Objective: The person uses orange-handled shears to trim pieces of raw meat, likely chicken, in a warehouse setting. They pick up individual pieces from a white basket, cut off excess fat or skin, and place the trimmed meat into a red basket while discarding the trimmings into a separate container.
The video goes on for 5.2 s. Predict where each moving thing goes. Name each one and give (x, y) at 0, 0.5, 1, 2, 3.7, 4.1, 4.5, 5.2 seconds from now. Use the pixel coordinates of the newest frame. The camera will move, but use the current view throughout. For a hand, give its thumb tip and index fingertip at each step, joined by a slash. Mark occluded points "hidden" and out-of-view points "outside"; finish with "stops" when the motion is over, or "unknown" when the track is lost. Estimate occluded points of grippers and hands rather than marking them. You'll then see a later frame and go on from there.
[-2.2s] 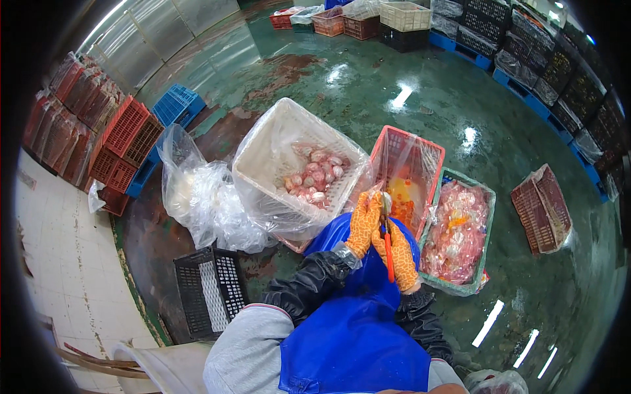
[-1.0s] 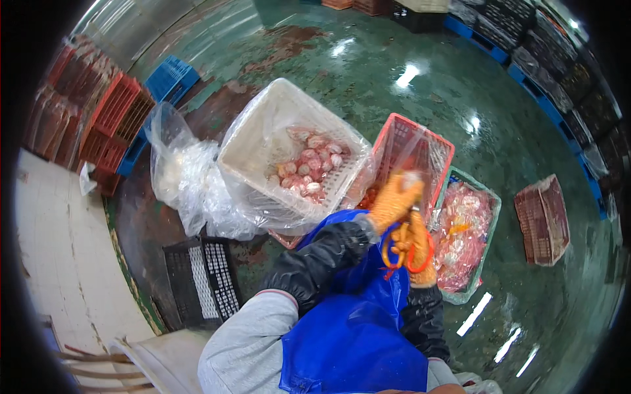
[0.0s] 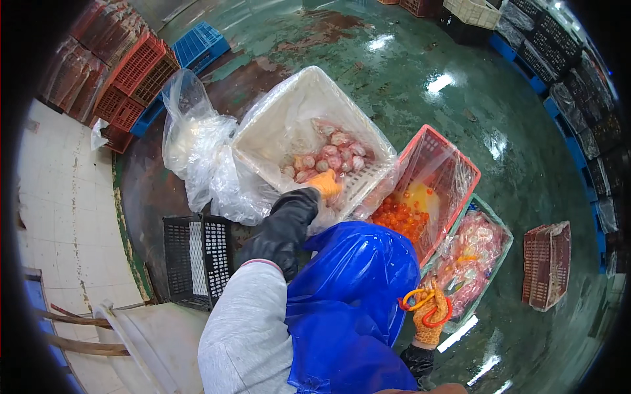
orange-handled shears: (436, 295) (414, 270) (409, 259) (414, 262) (397, 243) (438, 268) (436, 282) (397, 245)
plastic-wrapped round food piece: hidden (376, 211) (390, 257) (395, 250) (388, 207) hidden hidden hidden
left hand: (336, 181)/(333, 178) (348, 179)/(391, 195) (387, 223)/(413, 242) (396, 243)/(396, 250) (392, 202)/(390, 202) (371, 199)/(356, 179) (325, 180)/(321, 175) (367, 197)/(370, 200)
right hand: (428, 295)/(433, 282) (402, 262)/(425, 242) (397, 261)/(411, 240) (403, 258)/(417, 244) (412, 231)/(381, 238) (441, 266)/(437, 255) (437, 281)/(433, 272) (394, 247)/(421, 230)

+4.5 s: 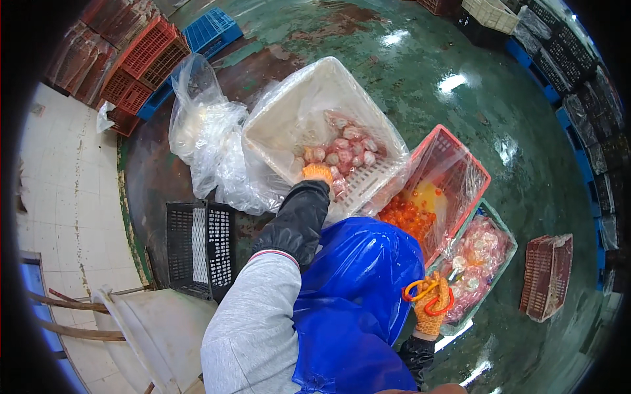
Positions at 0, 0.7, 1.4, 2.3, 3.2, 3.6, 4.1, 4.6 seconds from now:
orange-handled shears: (440, 285) (406, 246) (429, 266) (411, 273) (398, 269) (404, 251) (432, 268) (441, 286)
plastic-wrapped round food piece: hidden (393, 197) (399, 252) (391, 215) (391, 222) (399, 198) (454, 224) hidden
left hand: (334, 173)/(330, 167) (377, 195)/(381, 197) (413, 268)/(409, 265) (384, 211)/(391, 222) (394, 216)/(396, 225) (403, 208)/(402, 202) (398, 206)/(388, 187) (334, 181)/(329, 174)
right hand: (441, 284)/(437, 274) (402, 248)/(431, 232) (417, 266)/(427, 252) (398, 272)/(410, 253) (403, 273)/(383, 263) (425, 243)/(385, 244) (440, 257)/(429, 245) (441, 281)/(438, 271)

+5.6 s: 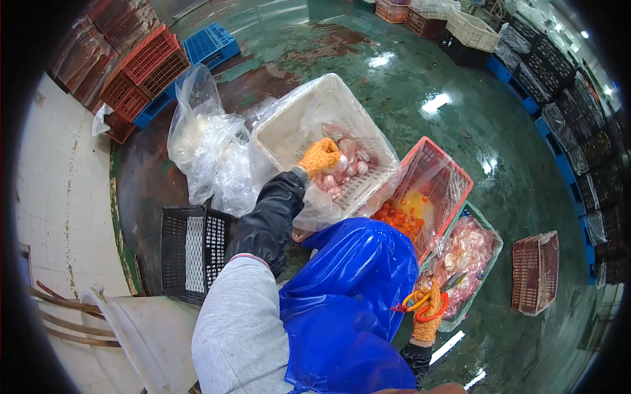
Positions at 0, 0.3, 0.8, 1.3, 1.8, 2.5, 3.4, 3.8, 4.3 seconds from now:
orange-handled shears: (437, 295) (429, 270) (435, 257) (431, 265) (433, 258) (397, 262) (400, 248) (404, 241) (434, 280)
plastic-wrapped round food piece: (340, 161) (379, 177) (407, 222) (415, 250) (412, 240) (401, 217) (394, 207) (398, 202) hidden
left hand: (338, 158)/(337, 155) (365, 171)/(365, 166) (384, 213)/(390, 203) (411, 246)/(415, 243) (404, 231)/(404, 233) (392, 214)/(395, 210) (398, 205)/(396, 209) (402, 203)/(395, 202) (343, 193)/(328, 184)
right hand: (434, 290)/(434, 280) (424, 263)/(441, 249) (429, 259)/(423, 249) (411, 259)/(423, 248) (419, 257)/(429, 242) (383, 262)/(389, 252) (415, 239)/(388, 245) (417, 233)/(397, 236) (437, 275)/(433, 265)

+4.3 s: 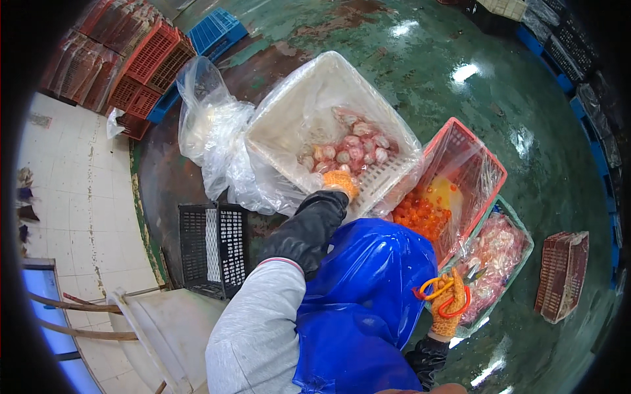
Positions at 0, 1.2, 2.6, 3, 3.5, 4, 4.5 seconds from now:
orange-handled shears: (454, 288) (448, 280) (410, 274) (410, 281) (416, 254) (456, 269) (446, 283)
plastic-wrapped round food piece: hidden (424, 262) (414, 233) (411, 230) (413, 203) (490, 244) hidden
left hand: (361, 182)/(345, 172) (415, 258)/(416, 260) (415, 229)/(419, 229) (410, 215)/(418, 227) (420, 208)/(420, 207) (373, 186)/(372, 186) (332, 214)/(333, 204)
right hand: (457, 282)/(455, 270) (432, 277)/(447, 258) (395, 275)/(407, 258) (422, 280)/(397, 270) (438, 243)/(400, 250) (455, 265)/(454, 251) (440, 284)/(446, 273)

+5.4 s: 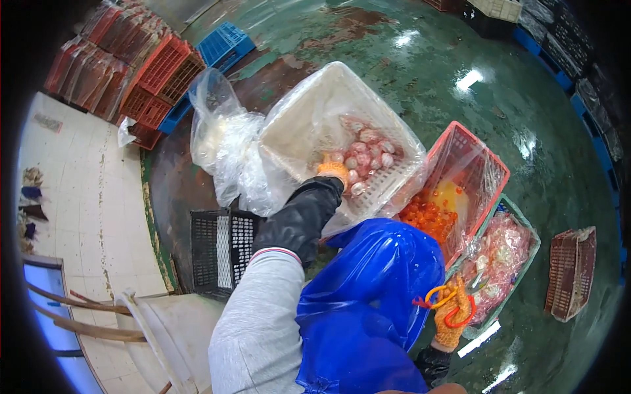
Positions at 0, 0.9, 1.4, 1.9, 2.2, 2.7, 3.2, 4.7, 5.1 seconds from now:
orange-handled shears: (457, 295) (443, 285) (448, 266) (442, 264) (441, 266) (409, 274) (418, 275) (454, 282) (460, 290)
plastic-wrapped round food piece: hidden (381, 175) (419, 226) (416, 260) (404, 211) (415, 224) (417, 229) hidden hidden
left hand: (347, 171)/(338, 164) (368, 178)/(376, 184) (408, 232)/(417, 226) (425, 258)/(421, 270) (393, 209)/(407, 219) (408, 222)/(415, 215) (413, 224)/(417, 228) (376, 183)/(367, 165) (374, 170)/(371, 162)
right hand: (463, 293)/(459, 280) (439, 282)/(445, 267) (438, 257)/(453, 244) (428, 265)/(440, 246) (426, 266)/(435, 250) (393, 277)/(411, 258) (415, 280)/(405, 269) (453, 282)/(453, 271) (462, 288)/(459, 278)

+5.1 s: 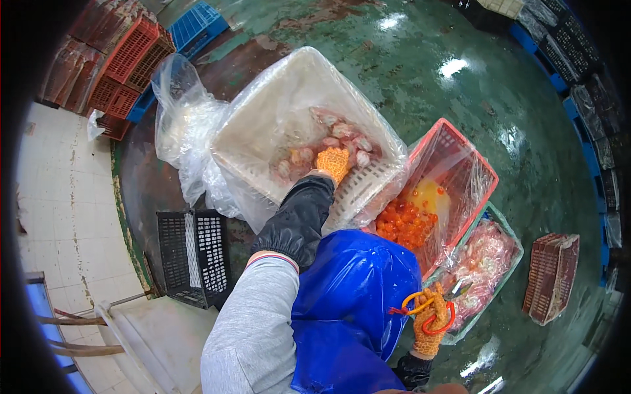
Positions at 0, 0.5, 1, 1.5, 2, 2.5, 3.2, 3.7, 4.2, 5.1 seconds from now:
orange-handled shears: (439, 301) (430, 301) (397, 289) (438, 290) (420, 291) (388, 288) (395, 292) (403, 281) (411, 269) (409, 272)
plastic-wrapped round food piece: hidden (346, 169) (382, 241) (411, 280) (401, 277) (391, 231) (395, 243) (398, 229) (396, 213) (405, 217)
left hand: (349, 165)/(346, 156) (339, 177)/(344, 167) (354, 220)/(380, 226) (397, 289)/(414, 266) (405, 277)/(405, 278) (383, 230)/(386, 230) (390, 237)/(395, 239) (396, 222)/(402, 223) (410, 225)/(413, 221) (412, 225)/(414, 227)
right hand: (440, 301)/(438, 288) (425, 298)/(427, 283) (396, 282)/(413, 264) (417, 287)/(435, 272) (409, 290)/(429, 274) (374, 290)/(393, 270) (390, 302)/(380, 287) (428, 279)/(381, 272) (437, 265)/(386, 260) (410, 271)/(393, 272)

